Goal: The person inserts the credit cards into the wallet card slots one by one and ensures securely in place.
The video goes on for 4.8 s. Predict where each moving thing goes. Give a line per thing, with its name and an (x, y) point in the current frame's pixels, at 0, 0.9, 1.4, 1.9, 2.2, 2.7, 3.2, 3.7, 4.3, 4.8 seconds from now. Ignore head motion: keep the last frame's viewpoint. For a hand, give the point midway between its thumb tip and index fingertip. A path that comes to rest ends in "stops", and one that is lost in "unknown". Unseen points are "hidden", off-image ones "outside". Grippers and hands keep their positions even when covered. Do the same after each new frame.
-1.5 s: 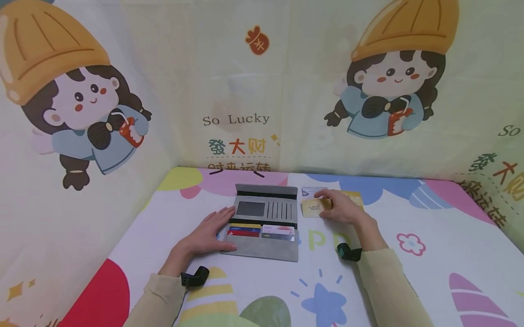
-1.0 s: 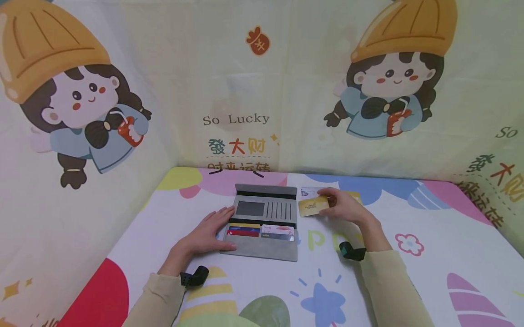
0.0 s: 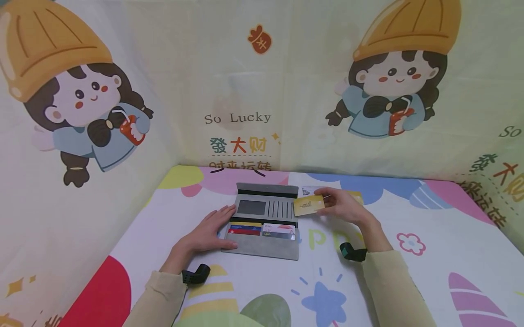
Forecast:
gold credit card: (309, 205) (307, 209) (305, 209) (303, 210) (302, 210) (301, 210) (297, 210) stops
right hand: (316, 205) (314, 210) (311, 209) (309, 211) (313, 212) (309, 213) (302, 213) (298, 212) stops

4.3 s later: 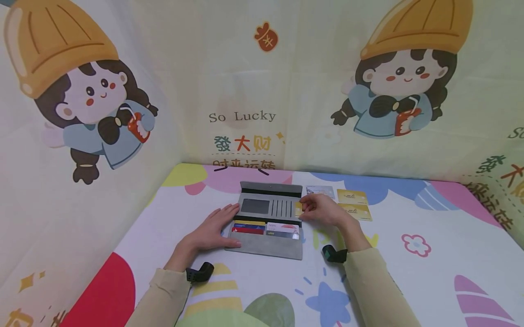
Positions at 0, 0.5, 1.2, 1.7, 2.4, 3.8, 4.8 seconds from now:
right hand: (300, 212) (299, 212) (297, 211) (298, 211) (308, 209) (347, 207) (366, 208)

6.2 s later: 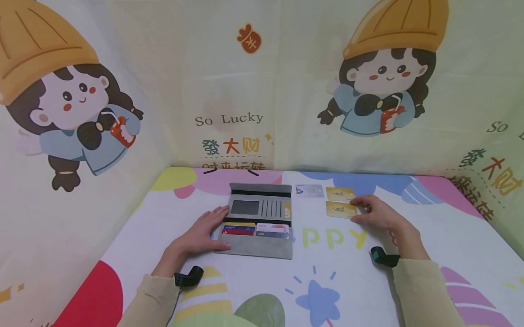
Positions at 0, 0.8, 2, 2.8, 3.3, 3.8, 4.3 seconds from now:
gold credit card: (342, 210) (342, 209) (336, 209) (320, 207) (306, 203) (295, 205) (294, 205)
right hand: (352, 213) (352, 212) (345, 210) (331, 207) (316, 205) (305, 206) (304, 208)

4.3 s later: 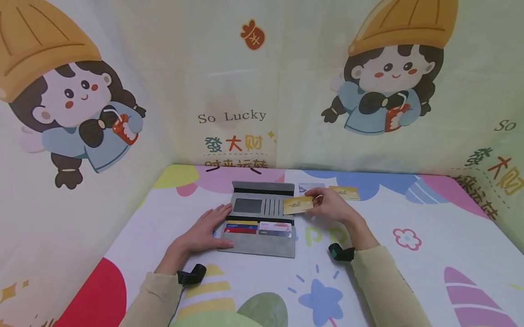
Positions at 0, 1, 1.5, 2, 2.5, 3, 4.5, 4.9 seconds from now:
gold credit card: (298, 205) (296, 205) (295, 207) (294, 207) (292, 207) stops
right hand: (307, 207) (303, 207) (306, 209) (302, 210) (301, 210) (295, 210) (286, 211) (287, 211)

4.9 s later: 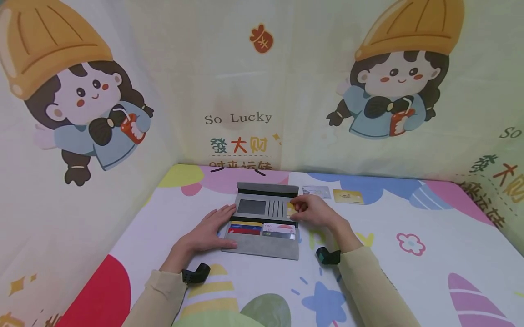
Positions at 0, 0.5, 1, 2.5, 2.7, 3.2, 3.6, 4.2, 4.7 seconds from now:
right hand: (290, 212) (294, 212) (306, 206) (349, 192) (354, 191) (359, 192) (358, 195) (358, 198) (360, 202)

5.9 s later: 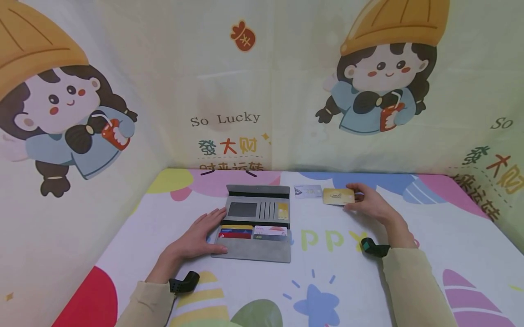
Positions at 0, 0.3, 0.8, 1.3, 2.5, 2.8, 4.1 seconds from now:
gold credit card: (338, 196) (337, 196) (327, 195) (315, 198) (290, 206) stops
right hand: (346, 198) (345, 196) (335, 197) (324, 200) (296, 206) (295, 208) (295, 210)

